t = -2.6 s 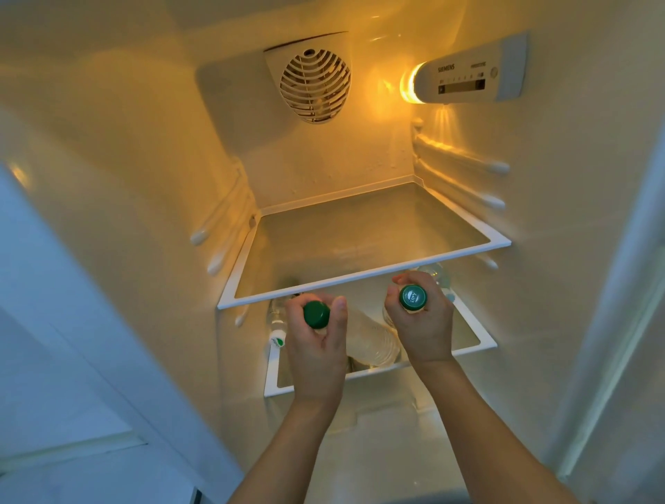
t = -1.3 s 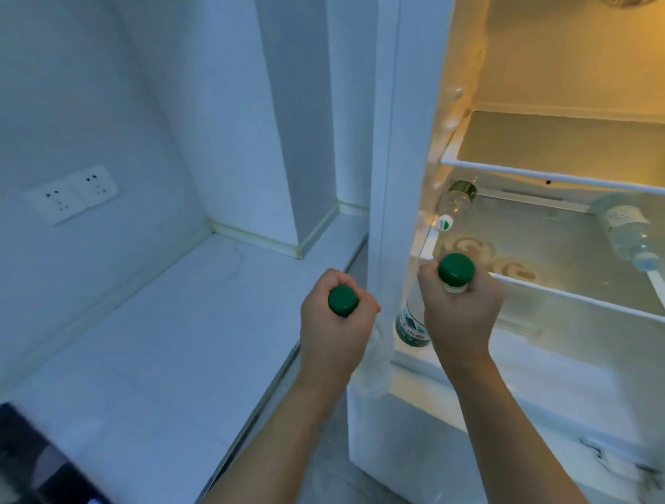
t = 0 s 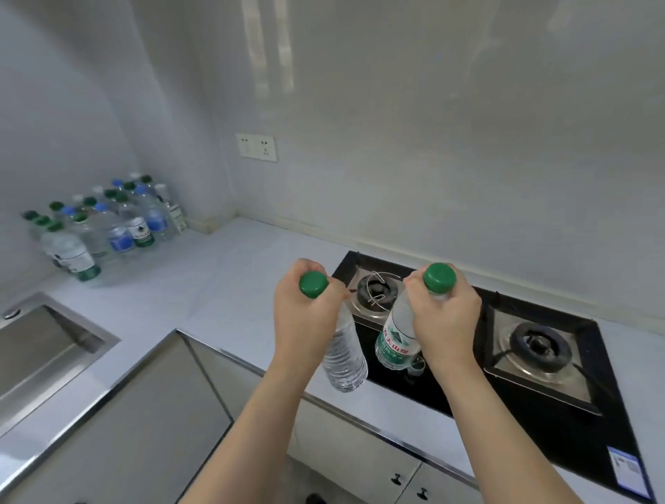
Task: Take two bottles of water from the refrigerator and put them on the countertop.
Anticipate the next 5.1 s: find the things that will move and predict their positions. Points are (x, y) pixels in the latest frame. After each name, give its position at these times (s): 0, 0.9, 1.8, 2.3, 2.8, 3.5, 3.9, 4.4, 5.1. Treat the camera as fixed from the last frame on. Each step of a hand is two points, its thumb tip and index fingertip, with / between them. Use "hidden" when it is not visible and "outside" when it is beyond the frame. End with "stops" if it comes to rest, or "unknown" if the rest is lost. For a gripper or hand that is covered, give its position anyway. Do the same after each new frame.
clear unlabeled bottle with green cap: (338, 341) (274, 228) (176, 210) (147, 197) (147, 205) (161, 216) (164, 218) (164, 220) (157, 212)
green-capped bottle with white and green label: (406, 326) (315, 224) (211, 206) (181, 202) (171, 202) (175, 206) stops
left hand: (343, 288)/(331, 287) (279, 200)/(269, 198) (180, 197)/(176, 190) (152, 188)/(146, 184) (156, 201)/(148, 198) (171, 222)/(155, 219) (174, 228)/(156, 222) (176, 229)/(156, 223) (194, 212)/(189, 203)
right hand: (409, 277)/(412, 285) (315, 194)/(317, 199) (204, 189)/(208, 187) (169, 188)/(175, 189) (160, 191)/(164, 189) (162, 193)/(171, 199) (163, 193)/(174, 197) (160, 193)/(174, 199) (226, 211)/(235, 200)

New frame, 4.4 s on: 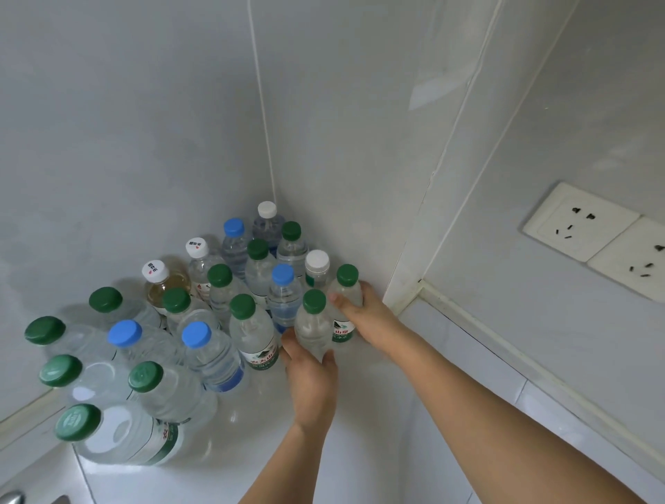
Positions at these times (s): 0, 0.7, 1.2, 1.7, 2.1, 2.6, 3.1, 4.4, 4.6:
left hand: (330, 353)/(295, 326) (420, 412)/(401, 365) outside unknown
right hand: (326, 290)/(340, 286) (519, 455)/(529, 398) outside unknown

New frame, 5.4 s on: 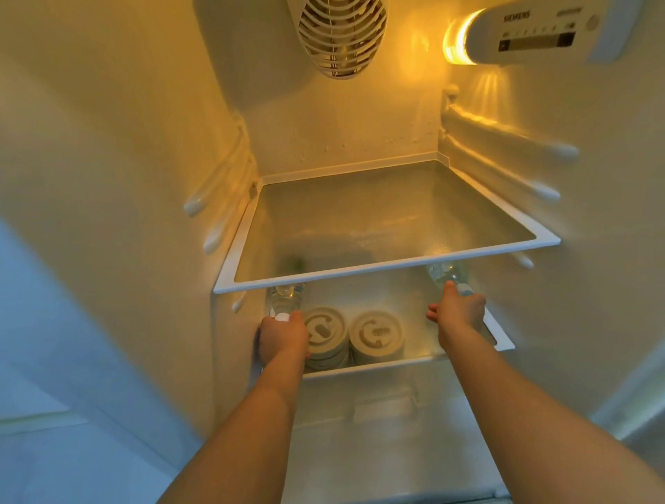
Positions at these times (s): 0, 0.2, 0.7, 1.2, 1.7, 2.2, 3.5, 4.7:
white-capped bottle with dark green label: (285, 296) (293, 301) (297, 314) (312, 348) (287, 435) outside hidden hidden
bottle with pale blue cap: (448, 275) (458, 281) (453, 301) (411, 341) (385, 429) outside hidden hidden
left hand: (293, 311)/(283, 323) (304, 317)/(288, 328) (299, 298)/(282, 300) (298, 304)/(297, 307) (274, 368)/(269, 376) outside unknown
right hand: (453, 281)/(458, 295) (466, 289)/(474, 307) (484, 276)/(501, 273) (440, 279)/(444, 289) (387, 341)/(396, 344) outside unknown

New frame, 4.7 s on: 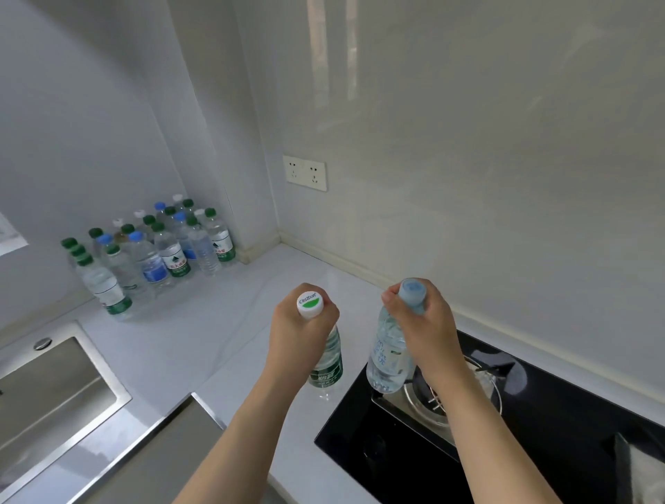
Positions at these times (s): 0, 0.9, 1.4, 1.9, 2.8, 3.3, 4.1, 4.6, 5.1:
white-capped bottle with dark green label: (323, 351) (153, 258) (118, 251) (127, 245) (149, 256) (148, 254) (133, 249) hidden hidden
bottle with pale blue cap: (393, 345) (185, 250) (138, 236) (145, 232) (153, 233) (156, 235) (152, 241) hidden hidden
left hand: (329, 310)/(327, 308) (184, 254)/(180, 251) (142, 251)/(140, 251) (160, 255)/(152, 253) (170, 275)/(157, 272) (169, 276)/(152, 272) (239, 265)/(238, 248) (331, 252)/(343, 228) (427, 324)/(456, 284)
right hand: (384, 293)/(391, 294) (213, 244)/(219, 243) (156, 242)/(160, 236) (160, 244)/(166, 239) (163, 241)/(178, 237) (168, 253)/(190, 245) (272, 274)/(287, 256) (355, 284)/(381, 258) (475, 424)/(543, 394)

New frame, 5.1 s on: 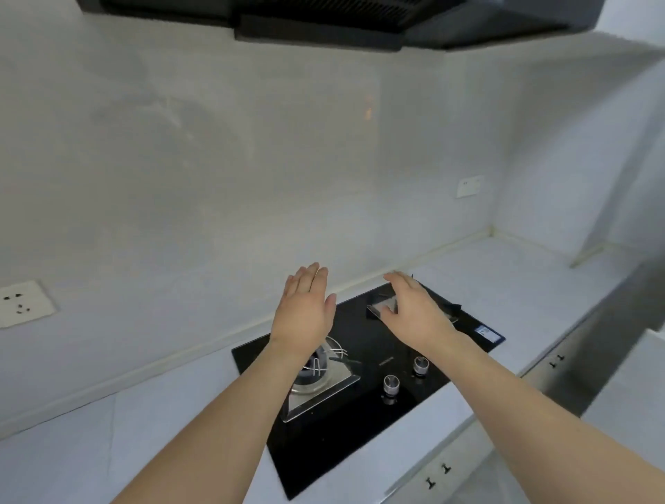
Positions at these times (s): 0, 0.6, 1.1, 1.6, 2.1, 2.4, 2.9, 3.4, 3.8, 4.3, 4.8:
small bottle with dark blue cap: hidden outside outside outside outside outside outside outside outside outside (570, 334)
small bottle with dark blue cap: hidden hidden outside outside outside outside outside outside outside outside (626, 329)
left hand: (331, 288)/(322, 261) (578, 305)/(565, 273) outside outside outside outside outside outside outside outside (592, 314)/(583, 306)
right hand: (384, 303)/(386, 271) (655, 342)/(657, 305) outside outside outside outside outside outside outside outside (643, 318)/(639, 314)

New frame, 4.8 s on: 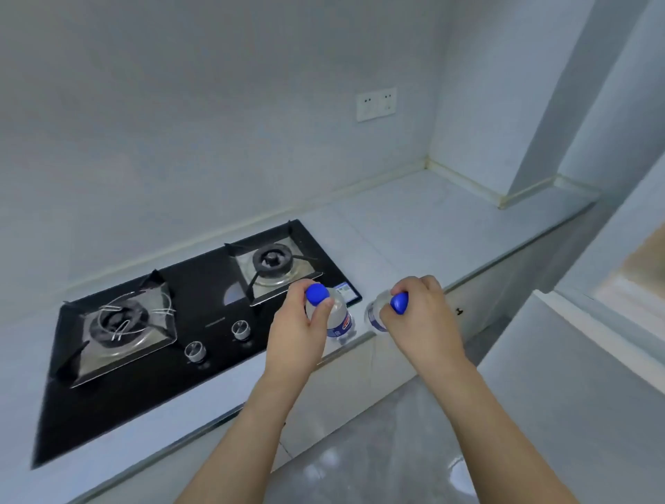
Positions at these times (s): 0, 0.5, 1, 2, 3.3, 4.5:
small bottle with dark blue cap: (332, 314) (25, 393) outside outside outside outside
small bottle with dark blue cap: (383, 313) (84, 360) outside outside outside outside
left hand: (326, 298)/(321, 286) (16, 370)/(0, 362) outside outside outside outside
right hand: (391, 303)/(393, 296) (99, 343)/(104, 333) outside outside outside outside

